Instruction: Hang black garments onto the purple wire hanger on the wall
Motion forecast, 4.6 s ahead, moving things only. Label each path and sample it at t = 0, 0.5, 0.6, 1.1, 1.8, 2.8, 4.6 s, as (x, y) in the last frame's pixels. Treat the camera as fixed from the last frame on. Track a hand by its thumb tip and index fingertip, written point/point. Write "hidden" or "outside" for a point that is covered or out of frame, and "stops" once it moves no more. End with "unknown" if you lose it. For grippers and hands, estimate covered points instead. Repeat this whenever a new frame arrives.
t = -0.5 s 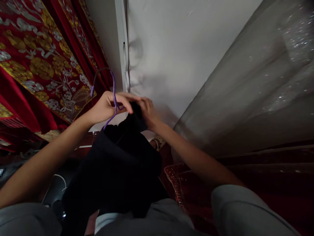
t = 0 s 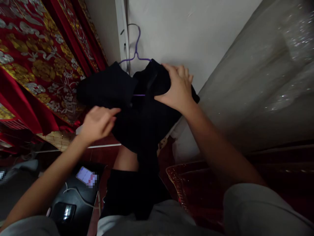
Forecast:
black zippered garment: (142, 115) (145, 120) (143, 117) (135, 118) (139, 117) (147, 114) (132, 136)
purple wire hanger: (136, 58) (135, 72) (134, 77) stops
left hand: (111, 118)/(120, 108) (137, 135)/(133, 141) (136, 138)/(133, 143) (137, 142)/(130, 140) (143, 144)/(140, 143) (143, 79)/(140, 88) unknown
right hand: (152, 96)/(161, 68) (155, 109)/(162, 85) (153, 121)/(155, 108) (138, 144)/(138, 141) (143, 146)/(143, 147) (143, 138)/(143, 137) (141, 122)/(137, 121)

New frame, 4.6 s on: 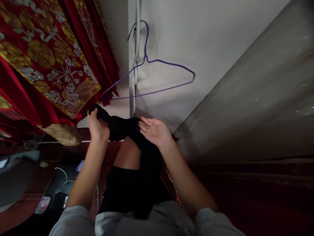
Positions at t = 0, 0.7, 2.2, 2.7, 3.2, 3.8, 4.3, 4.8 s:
black zippered garment: (135, 133) (144, 125) (158, 110) (163, 105) (164, 105) (133, 130) (130, 132) (147, 112)
purple wire hanger: (146, 71) (146, 71) (144, 61) (146, 57) (152, 56) (115, 96) (99, 93) (138, 62)
right hand: (146, 120)/(141, 117) (142, 103)/(139, 102) (201, 85)/(208, 67) unknown

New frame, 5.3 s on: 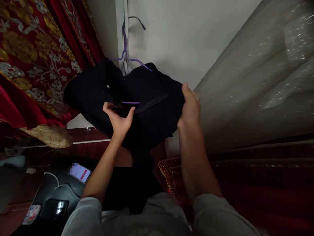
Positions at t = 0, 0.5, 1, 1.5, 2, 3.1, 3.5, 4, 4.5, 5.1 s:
black zippered garment: (140, 115) (132, 108) (130, 107) (135, 107) (130, 112) (133, 115) (138, 126) (142, 130) (132, 128) (136, 125)
left hand: (132, 108)/(111, 101) (125, 137)/(121, 136) (124, 139)/(117, 132) (134, 140)/(134, 139) (138, 142)/(141, 144) (88, 120)/(93, 124) (125, 124)/(126, 124) (127, 134)/(121, 138) (111, 136)/(110, 137) (101, 103)/(107, 103)
right hand: (184, 81)/(175, 85) (134, 137)/(134, 136) (134, 135)/(135, 145) (133, 136)/(136, 146) (127, 72)/(129, 84) (138, 125)/(137, 134) (130, 137)/(133, 125) (152, 110)/(151, 113) (136, 93)/(146, 100) (151, 95)/(164, 103)

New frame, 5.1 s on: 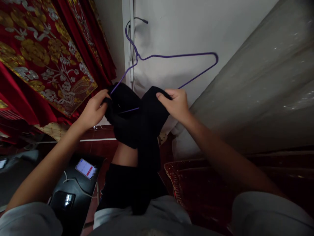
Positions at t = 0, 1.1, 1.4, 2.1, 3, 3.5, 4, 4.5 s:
black zippered garment: (141, 125) (149, 104) (148, 107) (137, 142) (129, 115) (136, 118) (122, 113) (139, 108)
purple wire hanger: (142, 68) (133, 61) (130, 63) (111, 94) (146, 61) (135, 59) (138, 62) (138, 62)
left hand: (107, 103)/(112, 102) (112, 82)/(116, 82) (106, 83)/(107, 85) (122, 96)/(117, 104) unknown

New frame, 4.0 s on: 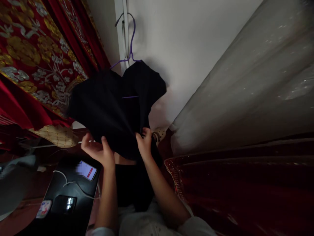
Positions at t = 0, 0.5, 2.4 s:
black zippered garment: (120, 111) (137, 106) (128, 102)
left hand: (108, 136)/(94, 133) (142, 145)/(139, 136) (69, 72)/(77, 71)
right hand: (136, 132)/(140, 128) (139, 134)/(141, 135) (134, 117)/(138, 123)

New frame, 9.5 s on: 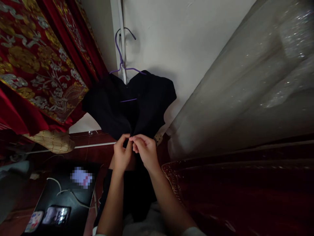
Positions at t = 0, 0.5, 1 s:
black zippered garment: (133, 111) (130, 105) (136, 120)
left hand: (132, 138)/(134, 138) (140, 134)/(142, 135) (130, 89)/(131, 90)
right hand: (133, 136)/(130, 140) (138, 68)/(134, 76) (130, 85)/(132, 93)

